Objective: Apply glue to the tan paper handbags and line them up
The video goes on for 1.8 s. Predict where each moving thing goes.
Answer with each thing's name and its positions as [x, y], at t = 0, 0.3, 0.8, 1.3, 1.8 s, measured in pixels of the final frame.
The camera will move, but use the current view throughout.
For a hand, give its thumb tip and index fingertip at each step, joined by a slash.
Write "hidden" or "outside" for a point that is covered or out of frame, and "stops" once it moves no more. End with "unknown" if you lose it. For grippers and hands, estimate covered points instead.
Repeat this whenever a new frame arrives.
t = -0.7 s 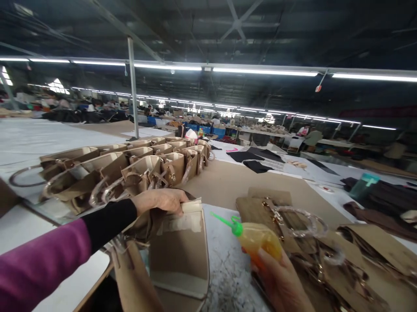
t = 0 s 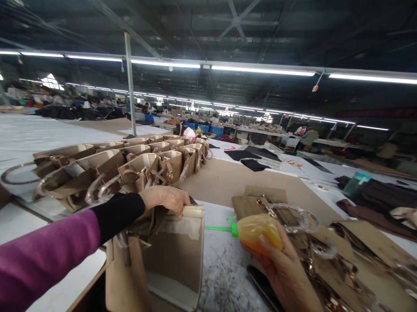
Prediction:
glue bottle with green nozzle: [257, 233] [247, 226] [243, 220] [242, 219] [243, 227]
left hand: [177, 220]/[182, 219] [175, 226]/[180, 224] [175, 229]/[180, 226] [175, 230]/[181, 227] [174, 226]/[181, 224]
right hand: [260, 235]/[263, 217] [249, 228]/[256, 210] [245, 222]/[252, 205] [245, 221]/[251, 205] [244, 228]/[250, 212]

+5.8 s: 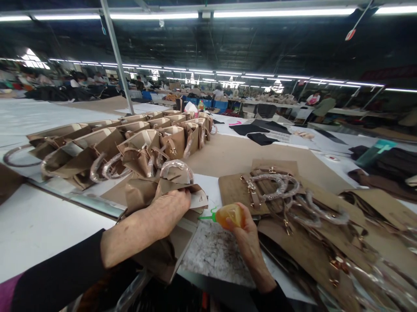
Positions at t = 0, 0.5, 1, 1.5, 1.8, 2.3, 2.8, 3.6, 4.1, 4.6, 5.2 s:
tan handbag: hidden [163, 231] [161, 233] [162, 234] [161, 234] [160, 234] [161, 234] [163, 231] [165, 224] [163, 221] [160, 216]
glue bottle with green nozzle: [229, 217] [230, 226] [228, 237] [225, 256] [222, 269] [230, 266] [233, 268] [229, 255] [228, 230] [216, 222] [356, 183]
right hand: [228, 217]/[236, 205] [230, 224]/[236, 214] [229, 234]/[232, 226] [227, 254]/[228, 241] [224, 266]/[225, 249] [231, 260]/[232, 250] [233, 265]/[233, 254] [230, 255]/[238, 241] [225, 232]/[234, 220] [226, 227]/[221, 213] [360, 175]/[356, 167]

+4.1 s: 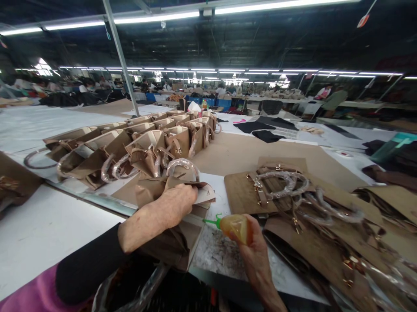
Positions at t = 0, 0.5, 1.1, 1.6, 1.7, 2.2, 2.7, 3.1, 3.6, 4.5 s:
tan handbag: [173, 222] [170, 218] [167, 213] [185, 215] [190, 216] [209, 218] [210, 216] [195, 215] [198, 210] [204, 211]
glue bottle with green nozzle: [235, 228] [223, 219] [370, 179] [330, 211] [311, 208] [298, 204] [306, 199] [252, 161] [238, 161] [237, 165]
right hand: [232, 230]/[240, 218] [232, 225]/[227, 210] [374, 170]/[370, 161] [336, 210]/[327, 200] [314, 212]/[310, 200] [296, 209]/[292, 193] [304, 206]/[296, 188] [255, 162]/[249, 153] [239, 159]/[239, 154] [239, 160]/[241, 161]

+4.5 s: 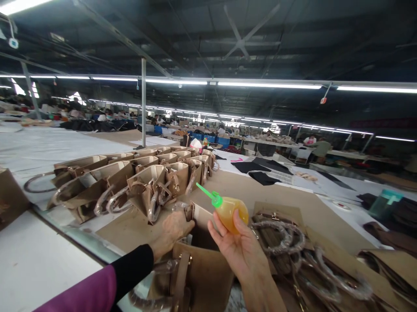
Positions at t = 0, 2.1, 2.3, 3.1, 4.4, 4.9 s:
tan handbag: [195, 264] [139, 308] [139, 311] outside outside [160, 237]
glue bottle with green nozzle: [231, 214] [254, 256] [252, 259] [252, 268] outside [243, 278]
left hand: [191, 223]/[186, 224] [184, 263]/[182, 260] unknown
right hand: [232, 209]/[234, 210] [257, 260]/[263, 239] [252, 264]/[260, 242] [254, 272]/[259, 248] outside/[256, 307] [247, 278]/[250, 264]

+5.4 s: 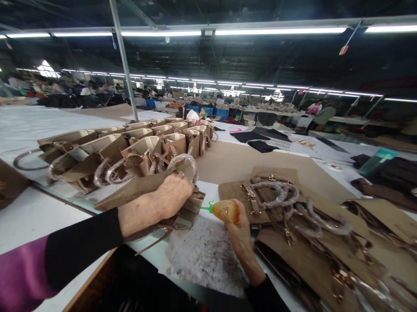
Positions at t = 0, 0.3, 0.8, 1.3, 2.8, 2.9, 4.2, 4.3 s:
tan handbag: [160, 204] [156, 206] [151, 221] [148, 228] stops
glue bottle with green nozzle: [225, 211] [223, 213] [223, 221] [224, 227] [218, 250] [217, 250] [214, 256] [212, 258]
left hand: [175, 206]/[186, 196] [177, 204]/[184, 199] [173, 211]/[180, 210] [170, 217]/[177, 215] [170, 221]/[176, 218] [169, 222]/[175, 219] [170, 219]/[176, 218] [172, 219]/[177, 217]
right hand: [223, 212]/[232, 202] [222, 214]/[230, 203] [222, 219]/[228, 211] [222, 224]/[227, 217] [219, 246]/[220, 238] [218, 245]/[219, 238] [215, 250]/[216, 244] [214, 252]/[216, 246]

